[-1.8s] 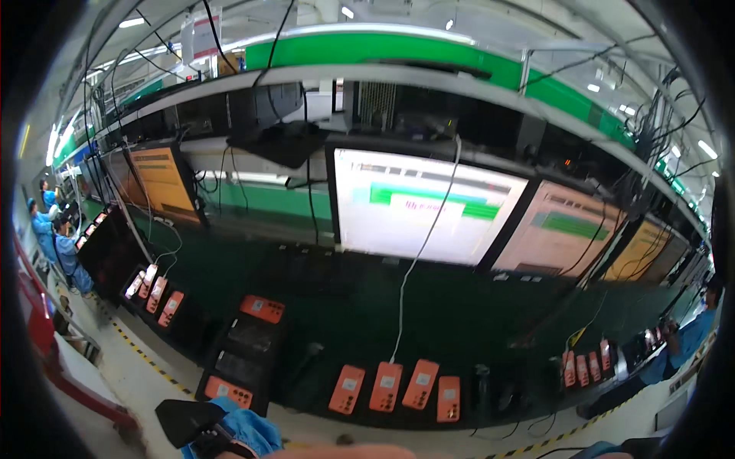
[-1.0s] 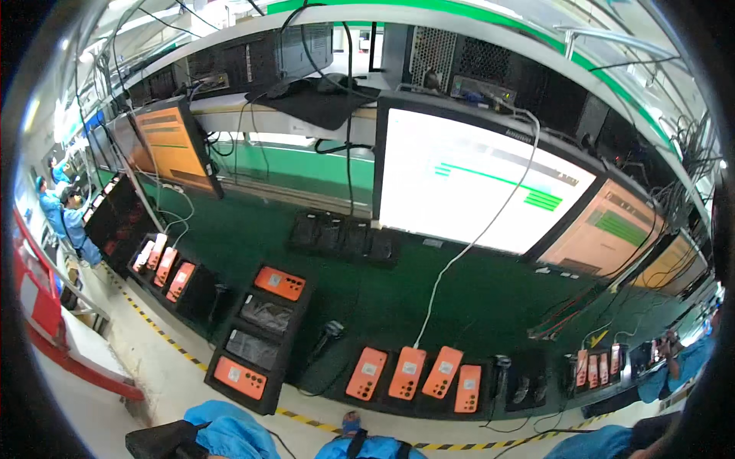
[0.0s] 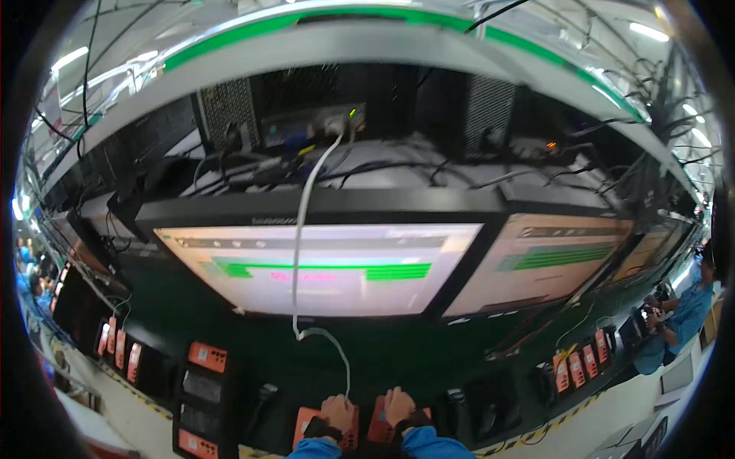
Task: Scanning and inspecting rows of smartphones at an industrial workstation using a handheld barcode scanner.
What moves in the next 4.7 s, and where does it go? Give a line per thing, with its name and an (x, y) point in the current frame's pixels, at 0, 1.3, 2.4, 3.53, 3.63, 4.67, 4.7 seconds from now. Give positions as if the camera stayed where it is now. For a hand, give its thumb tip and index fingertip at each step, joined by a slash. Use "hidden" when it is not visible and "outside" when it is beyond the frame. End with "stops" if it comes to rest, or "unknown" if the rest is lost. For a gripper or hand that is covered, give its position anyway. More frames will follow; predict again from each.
black foam tray of four orange phones: (364, 427) (376, 387) (403, 322) stops
black handheld barcode scanner: (263, 402) (263, 402) (267, 395) (288, 429) (278, 423) (263, 398) (263, 398)
orange smartphone with white label: hidden (306, 425) (306, 425) (306, 425) (306, 425) (315, 437) (313, 437)
white USB cable: (301, 335) (301, 335) (381, 349) (311, 342) (312, 341) (234, 350) (233, 349)
left hand: (349, 403)/(344, 406) (331, 435)/(322, 438) (280, 407)/(266, 398) (300, 442)/(294, 442) (290, 434)/(283, 433) (321, 443)/(319, 437) (320, 443)/(318, 437)
right hand: (387, 393)/(392, 398) (417, 411)/(427, 397) (396, 422)/(389, 430) (321, 413)/(331, 415) (319, 416)/(332, 414) (323, 436)/(324, 431) (322, 437)/(323, 430)

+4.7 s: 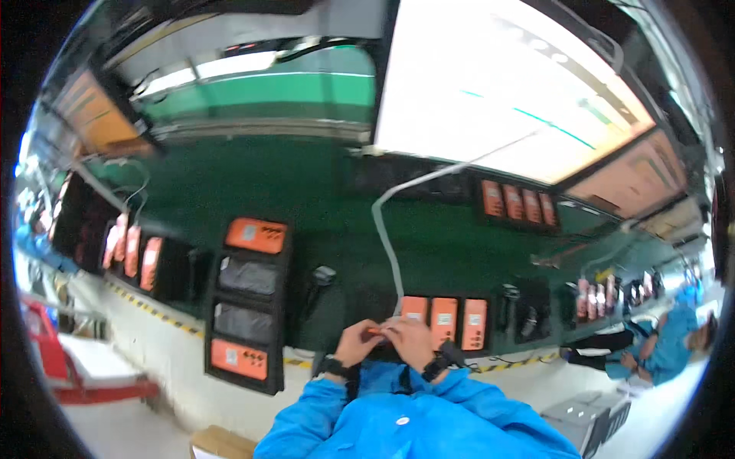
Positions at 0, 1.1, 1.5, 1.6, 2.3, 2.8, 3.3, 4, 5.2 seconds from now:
black handheld barcode scanner: (508, 304) (486, 337) (497, 334) (503, 330) (505, 304) (505, 304) (505, 304) hidden hidden
orange smartphone with white label: (377, 332) (376, 310) stops
orange smartphone with white label: (473, 324) (473, 324) (473, 324) (473, 324) (473, 324) (476, 333) (489, 337) (473, 302) hidden
white USB cable: (377, 205) (488, 185) (488, 185) (488, 185) (488, 185) (488, 185) (488, 185) (488, 185) hidden
left hand: (381, 338)/(379, 331) (400, 360)/(396, 353) (418, 351)/(416, 344) (430, 351)/(428, 344) (450, 320)/(448, 307) (464, 327)/(465, 320) (479, 335)/(481, 328) (370, 398)/(357, 400) (273, 445)/(273, 443)
right hand: (389, 330)/(390, 322) (473, 352)/(474, 353) (484, 345)/(486, 344) (489, 341)/(494, 335) (504, 285)/(513, 272) (492, 304)/(492, 302) (491, 332)/(493, 328) (478, 281)/(484, 263) (213, 397)/(215, 401)

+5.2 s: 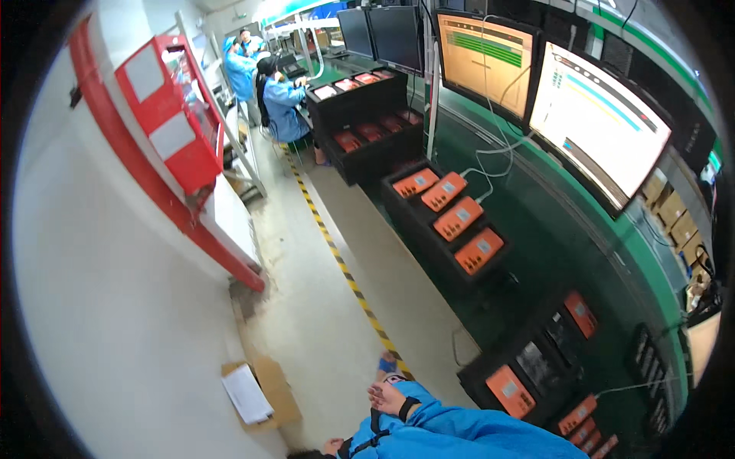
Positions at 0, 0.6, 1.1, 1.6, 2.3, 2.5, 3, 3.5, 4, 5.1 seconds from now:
black foam tray of four orange phones: (450, 213) (450, 213) (450, 213) (450, 213) (450, 213) (450, 213) (450, 213) (450, 213) (450, 213) (495, 191)
white USB cable: (509, 161) (509, 161) (509, 161) (514, 162) (456, 138) (455, 143) (459, 142) (457, 144) (469, 156) (486, 167)
white looped USB cable: (480, 155) (480, 155) (480, 155) (480, 155) (480, 155) (480, 155) (480, 155) (480, 155) (487, 173) (554, 276)
left hand: (339, 438)/(339, 436) (386, 238)/(388, 238) (469, 199)/(464, 200) (464, 194)/(455, 198) (402, 177)/(395, 182) (406, 185)/(398, 191) (406, 180)/(398, 185) (406, 181)/(398, 184) (407, 186)/(400, 191) (451, 174)/(446, 174)
right hand: (377, 382)/(372, 384) (454, 243)/(467, 237) (485, 223)/(497, 227) (489, 248)/(499, 253) (479, 220)/(487, 223) (483, 224)/(486, 229) (480, 224)/(481, 229) (480, 223)/(482, 229) (486, 224)/(483, 230) (536, 263)/(534, 265)

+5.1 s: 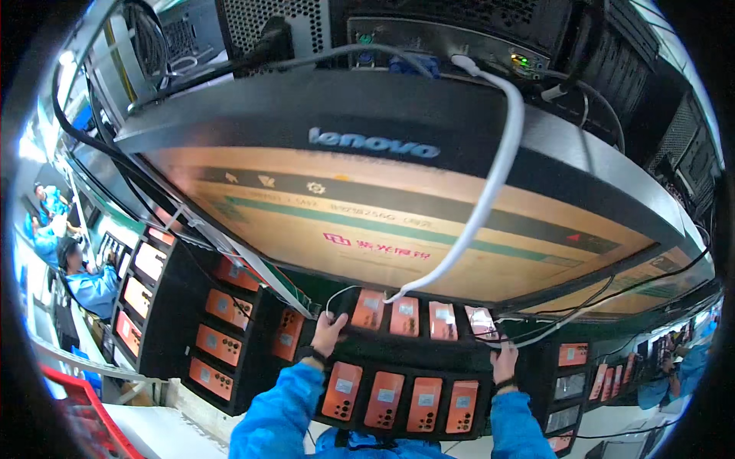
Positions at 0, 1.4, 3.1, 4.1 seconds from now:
black foam tray of four orange phones: (420, 321) (501, 284) stops
black barcode scanner with blue light: hidden (325, 392) hidden (304, 365)
white USB cable: (390, 299) (434, 299) hidden (408, 301)
left hand: (341, 319)/(333, 320) (315, 396)/(320, 406) (361, 387)/(362, 371) (392, 417)/(393, 411)
right hand: (502, 340)/(499, 340) (379, 382)/(362, 380) (364, 377)/(367, 371) (482, 401)/(496, 395)

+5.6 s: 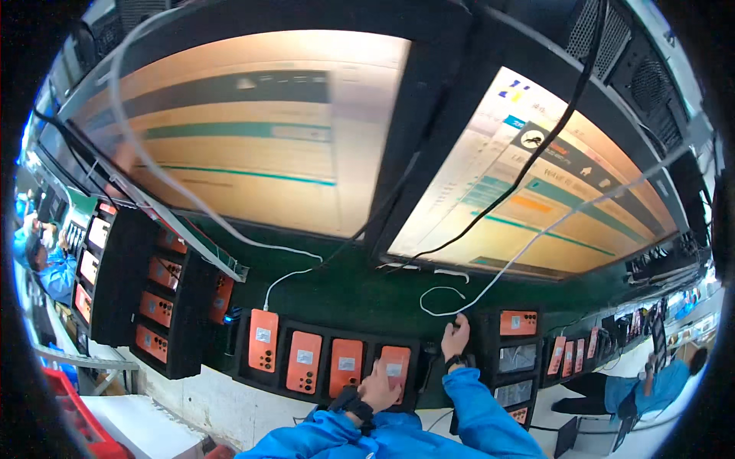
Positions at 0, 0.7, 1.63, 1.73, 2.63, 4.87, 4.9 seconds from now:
white looped USB cable: (442, 313) (410, 288) (381, 285) stops
left hand: (398, 384)/(386, 365) (404, 378)/(399, 366) (400, 373)/(401, 362) (411, 418)/(414, 413) outside (555, 367)/(554, 359) (555, 368)/(553, 360)
right hand: (450, 326)/(460, 317) (418, 360)/(416, 358) outside outside outside (566, 336)/(560, 343) (567, 337)/(561, 342)

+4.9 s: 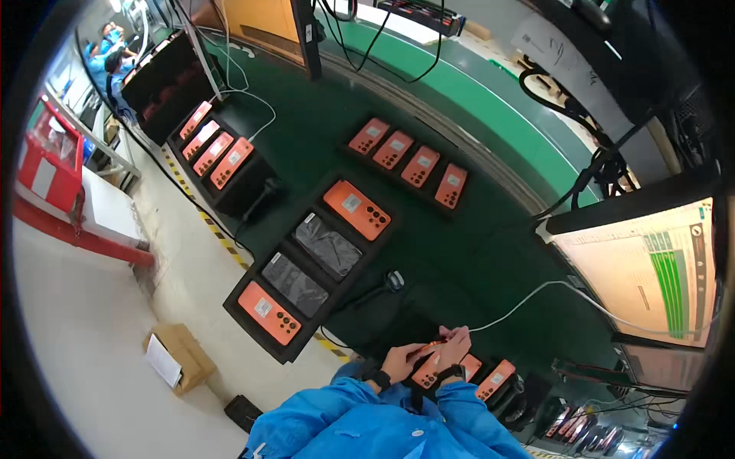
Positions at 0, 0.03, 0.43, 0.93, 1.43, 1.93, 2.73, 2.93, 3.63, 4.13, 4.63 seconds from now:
black handheld barcode scanner: (380, 288) (380, 288) (380, 288) (396, 344) (409, 362) (409, 350) (413, 361) (413, 362) (414, 350) (369, 296) (369, 296)
orange smartphone with white label: (427, 349) (423, 349) (406, 342) stops
white USB cable: (549, 283) (549, 284) (558, 348) (543, 350) (529, 289) (522, 274) (530, 289) (524, 295) (527, 299) (549, 319) (561, 323)
left hand: (415, 354)/(421, 342) (415, 354)/(420, 342) (380, 312)/(372, 294) (393, 363)/(387, 352) (409, 376)/(396, 372) (405, 362)/(399, 349) (412, 376)/(398, 374) (409, 377)/(397, 368) (409, 357)/(400, 349) (400, 322)/(399, 308) (441, 350)/(437, 334)
right hand: (460, 330)/(448, 334) (460, 331)/(449, 333) (464, 380)/(452, 382) (458, 390)/(448, 392) (443, 374)/(433, 374) (437, 355)/(434, 351) (432, 370)/(436, 368) (428, 369)/(428, 365) (441, 362)/(438, 359) (457, 381)/(450, 380) (460, 372)/(456, 369)

